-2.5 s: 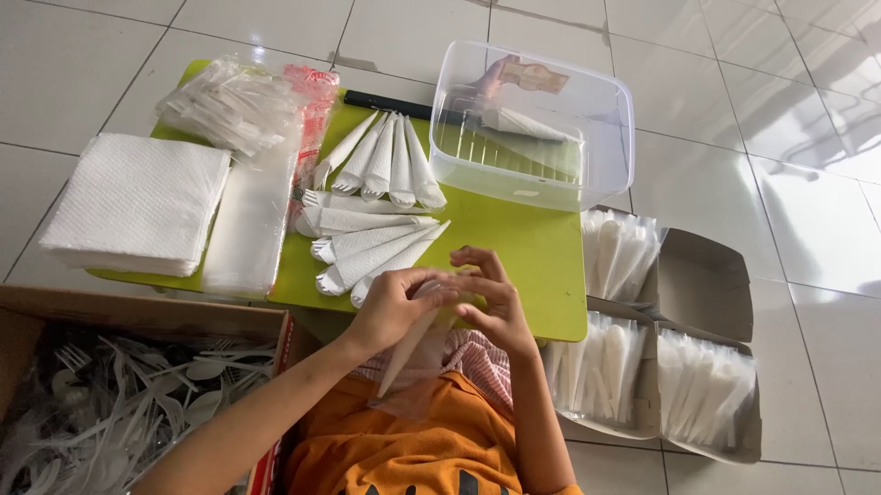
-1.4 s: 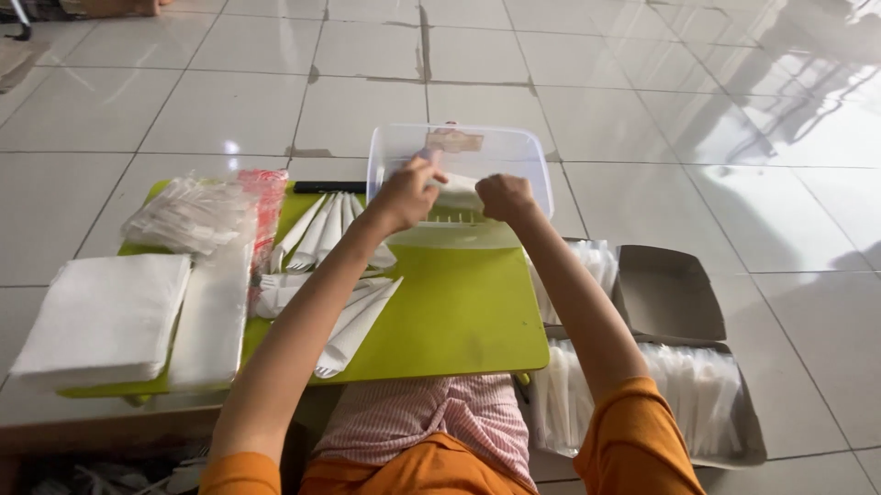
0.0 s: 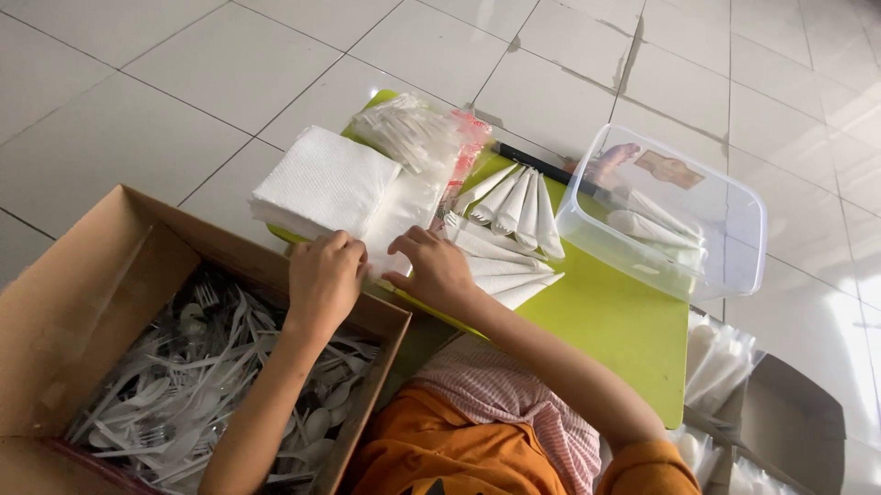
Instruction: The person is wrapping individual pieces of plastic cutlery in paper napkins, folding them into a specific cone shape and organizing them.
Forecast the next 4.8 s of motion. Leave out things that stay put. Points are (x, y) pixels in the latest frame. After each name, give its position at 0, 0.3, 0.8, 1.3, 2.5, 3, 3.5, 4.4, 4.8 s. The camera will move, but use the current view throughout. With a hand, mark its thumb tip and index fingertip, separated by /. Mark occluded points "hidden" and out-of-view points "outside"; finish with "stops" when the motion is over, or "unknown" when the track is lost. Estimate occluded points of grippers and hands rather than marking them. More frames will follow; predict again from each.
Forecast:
napkin-wrapped cutlery cone: (520, 293) (520, 293) (520, 293) (520, 293) (516, 311) (536, 328) (573, 306) (662, 314) (663, 319)
clear plastic sleeve: (403, 220) (403, 220) (400, 221) (391, 238) hidden (449, 388) (489, 406) (552, 326) (556, 331)
left hand: (365, 267)/(358, 264) (365, 273)/(369, 271) (372, 278)/(374, 270) (360, 274)/(363, 272) (472, 325)/(479, 317) (502, 329)/(501, 327) (551, 295)/(551, 304) (560, 337)/(562, 303) (562, 335)/(567, 304)
right hand: (392, 276)/(392, 253) (387, 259)/(393, 257) (391, 254)/(396, 253) (399, 255)/(398, 254) (569, 302)/(568, 298) (597, 328)/(590, 323) (622, 326)/(618, 317) (586, 331)/(589, 318) (588, 335)/(588, 322)

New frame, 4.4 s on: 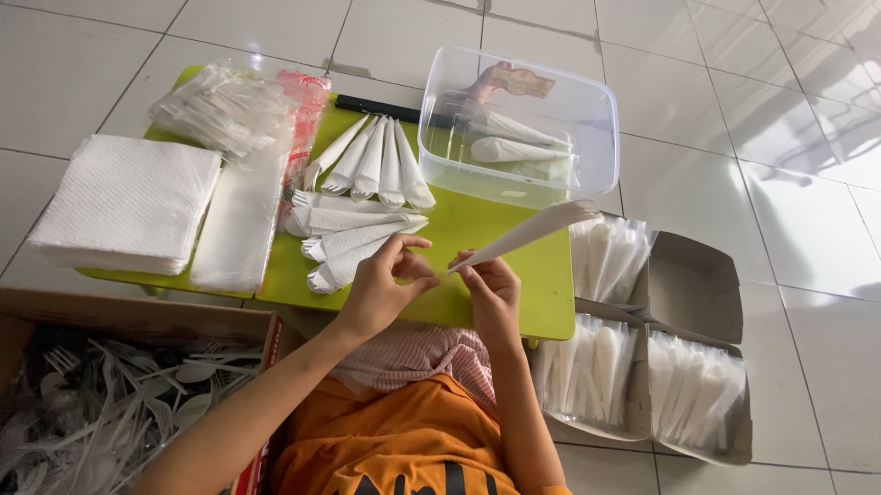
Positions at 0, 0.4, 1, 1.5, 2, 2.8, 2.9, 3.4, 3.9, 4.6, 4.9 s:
napkin-wrapped cutlery cone: (529, 231) (529, 236) (520, 260) (509, 259) (492, 250) (422, 268) (393, 291) (408, 302) (526, 115) (522, 145) (521, 143)
clear plastic sleeve: (427, 275) (430, 279) (425, 282) (419, 287) (399, 289) (386, 297) (378, 312) (416, 314) (526, 115) (522, 145) (521, 143)
left hand: (436, 284)/(430, 249) (436, 282)/(432, 250) (440, 283)/(440, 256) (433, 282)/(436, 272) (438, 266)/(437, 268) (435, 282)/(432, 254) (434, 281)/(433, 256) (420, 253)/(408, 248) (432, 262)/(420, 238) (438, 279)/(442, 270) (228, 290)/(213, 294)
right hand: (463, 270)/(464, 256) (465, 274)/(464, 260) (445, 285)/(446, 275) (444, 278)/(444, 267) (483, 264)/(510, 230) (465, 269)/(465, 252) (438, 287)/(433, 273) (405, 319)/(424, 307) (549, 119)/(546, 120) (538, 150)/(568, 170) (457, 107)/(489, 113)

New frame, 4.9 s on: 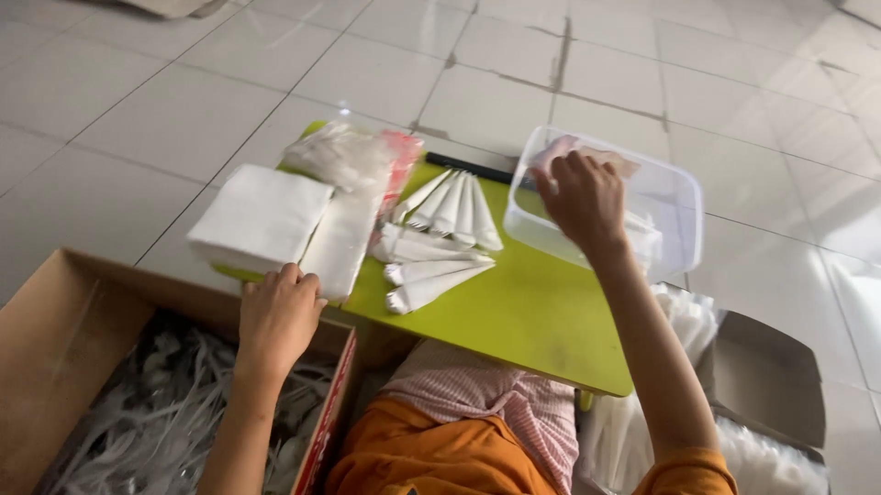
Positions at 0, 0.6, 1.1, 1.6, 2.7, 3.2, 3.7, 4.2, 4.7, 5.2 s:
napkin-wrapped cutlery cone: (434, 286) (434, 286) (434, 286) (434, 286) (434, 286) (436, 298) (522, 356) (572, 361) (562, 286) (554, 300)
clear plastic sleeve: hidden (329, 237) (329, 237) (318, 247) (503, 403) (449, 413) (492, 389) (481, 324) (494, 344) (487, 344)
left hand: (322, 300)/(309, 301) (309, 293)/(312, 288) (309, 280)/(303, 279) (295, 278)/(297, 275) (530, 416)/(538, 417) (501, 389)/(504, 388) (516, 396)/(525, 393) (487, 326)/(488, 310) (511, 350)/(507, 338) (497, 345)/(497, 338)
right hand: (529, 169)/(557, 176) (334, 311)/(331, 303) (324, 306)/(317, 273) (306, 316)/(312, 312) (502, 239)/(525, 192) (477, 291)/(475, 285) (552, 384)/(559, 359) (595, 381)/(596, 374) (520, 334)/(529, 321) (536, 329)/(533, 312)

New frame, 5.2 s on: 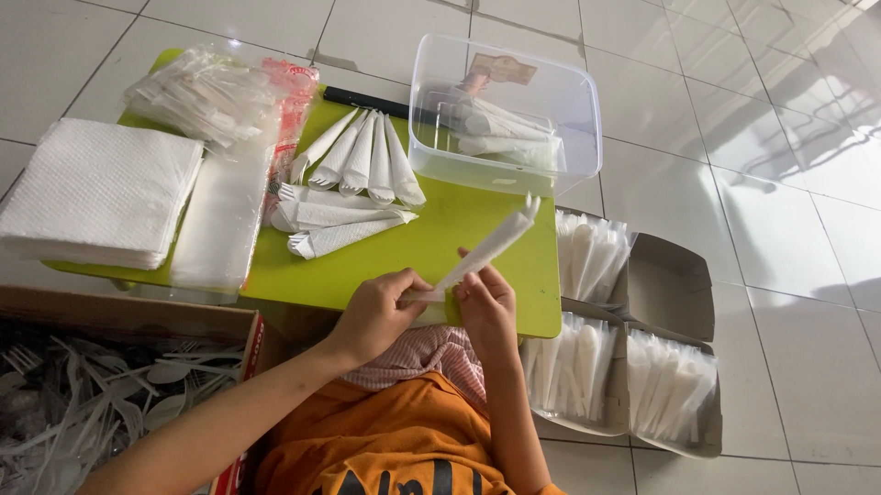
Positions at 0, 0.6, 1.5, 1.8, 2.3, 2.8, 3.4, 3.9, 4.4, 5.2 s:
napkin-wrapped cutlery cone: (487, 249) (509, 271) (519, 265) (531, 262) (518, 251) (517, 257) (522, 260) (525, 262) (529, 270) (519, 275)
left hand: (431, 303)/(430, 295) (438, 313)/(438, 306) (446, 300)/(444, 288) (443, 282)/(436, 278) (425, 303)/(422, 291) (424, 297)/(435, 282) (434, 307)/(431, 290) (437, 304)/(427, 297) (429, 302)/(436, 288) (436, 306)/(435, 288)
right hand: (471, 280)/(467, 261) (525, 277)/(546, 246) (439, 305)/(445, 283) (458, 282)/(462, 272) (452, 284)/(456, 266) (448, 291)/(453, 270) (449, 293)/(455, 274) (456, 294)/(460, 275) (457, 293)/(463, 277) (450, 297)/(451, 283)

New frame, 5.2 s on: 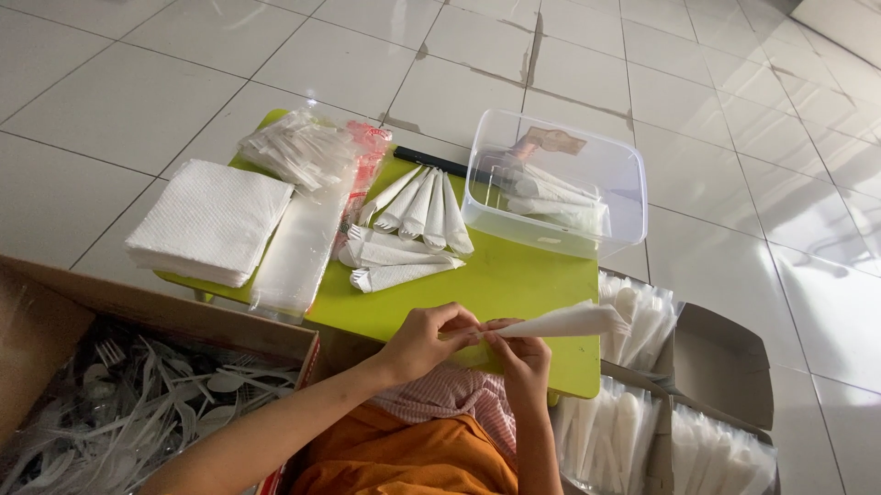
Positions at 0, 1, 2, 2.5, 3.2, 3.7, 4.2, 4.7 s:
napkin-wrapped cutlery cone: (557, 325) (530, 320) (455, 326) (435, 355) (553, 164) (537, 213) stops
clear plastic sleeve: (469, 349) (437, 340) (408, 368) (434, 366) (553, 164) (537, 213) stops
left hand: (477, 345)/(478, 327) (473, 335)/(477, 322) (470, 343)/(465, 318) (458, 310)/(458, 300) (514, 293)/(522, 281) (500, 249)/(515, 207) stops
right hand: (490, 339)/(491, 326) (545, 334)/(564, 310) (493, 337)/(491, 318) (437, 382)/(451, 369) (572, 177)/(571, 168) (549, 221)/(561, 213) (550, 232)/(553, 216) (565, 235)/(573, 221)

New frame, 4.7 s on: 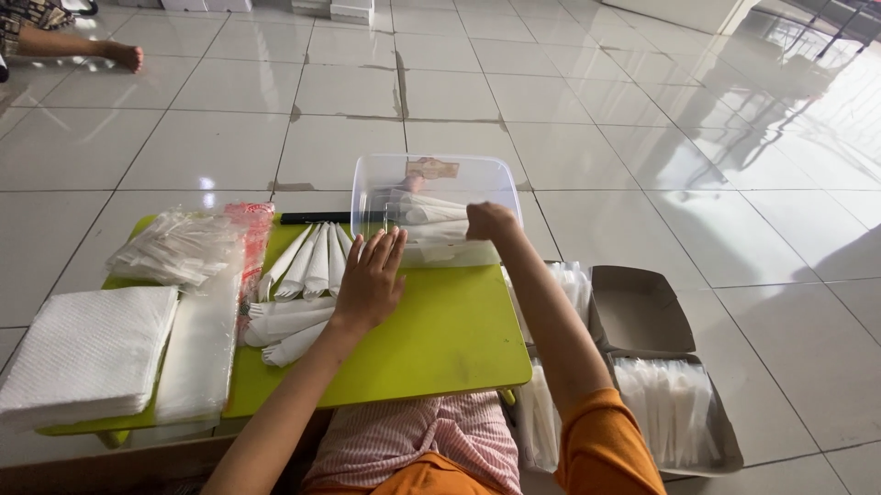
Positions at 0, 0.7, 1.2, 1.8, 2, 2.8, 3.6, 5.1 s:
clear plastic sleeve: hidden (194, 333) (194, 333) (194, 333) (189, 341) (189, 340) (215, 493) outside
left hand: (403, 275)/(407, 235) (173, 410)/(175, 381) (111, 414)/(104, 405) (137, 405)/(134, 399) (176, 415)/(165, 407) (164, 421)/(152, 410) outside (263, 375)/(270, 354)
right hand: (470, 240)/(473, 224) (326, 256)/(297, 225) (182, 402)/(172, 372) (192, 398)/(178, 373) (180, 386)/(177, 370) (189, 362)/(189, 356) (185, 364)/(190, 354) (363, 309)/(355, 297)

